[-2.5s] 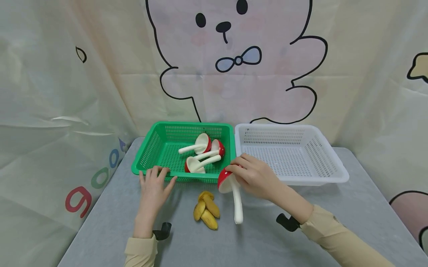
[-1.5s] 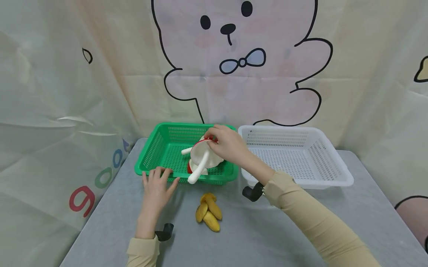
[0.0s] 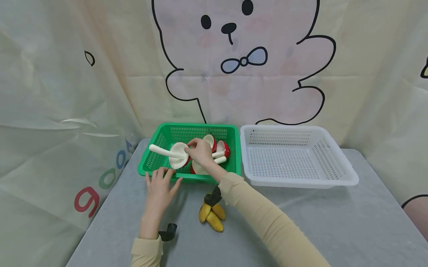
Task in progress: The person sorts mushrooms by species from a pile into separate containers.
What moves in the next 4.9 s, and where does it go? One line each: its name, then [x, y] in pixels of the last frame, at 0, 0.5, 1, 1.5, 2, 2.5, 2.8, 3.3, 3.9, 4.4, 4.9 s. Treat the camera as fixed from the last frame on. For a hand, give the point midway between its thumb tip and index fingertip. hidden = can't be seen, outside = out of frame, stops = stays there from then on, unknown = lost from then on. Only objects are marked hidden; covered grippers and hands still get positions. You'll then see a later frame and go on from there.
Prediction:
red-capped mushroom with white stem: [173, 154] [178, 164] stops
left hand: [181, 177] [181, 177] [180, 177] [181, 177] [182, 177] [200, 178] [209, 185] [222, 208] [222, 225] [219, 226] [218, 224]
right hand: [188, 147] [189, 152] [197, 155] [209, 162] [227, 170] [257, 178] [273, 181] [289, 183] [314, 181] [320, 182] [321, 184]

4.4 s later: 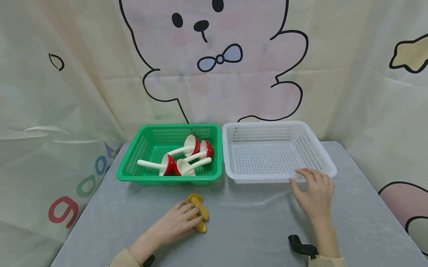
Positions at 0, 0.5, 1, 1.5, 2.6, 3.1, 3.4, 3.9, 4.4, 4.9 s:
yellow mushroom: [197, 222] [197, 222] [202, 218] [213, 213] [251, 191] [260, 177] [263, 169] [260, 163] [256, 163] [241, 170]
left hand: [201, 227] [200, 225] [203, 221] [216, 216] [253, 192] [264, 178] [266, 171] [264, 167] [260, 165] [259, 160]

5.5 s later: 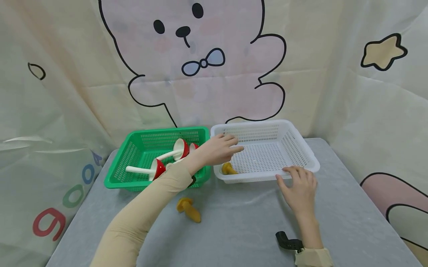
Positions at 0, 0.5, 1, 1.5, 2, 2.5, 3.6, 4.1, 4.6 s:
yellow mushroom: [189, 210] [189, 210] [189, 210] [189, 210] [190, 211] [190, 213] [192, 208] [200, 203] [209, 195]
left hand: [241, 152] [236, 164] [227, 175] [217, 190] [208, 206] [199, 218] [200, 218] [207, 214] [217, 209]

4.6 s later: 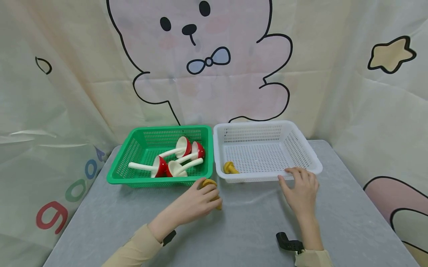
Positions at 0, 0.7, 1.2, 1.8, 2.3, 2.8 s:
yellow mushroom: [212, 194] [232, 181] [242, 168] [252, 155] [251, 154] hidden
left hand: [218, 208] [239, 195] [250, 182] [257, 167] [257, 165] unknown

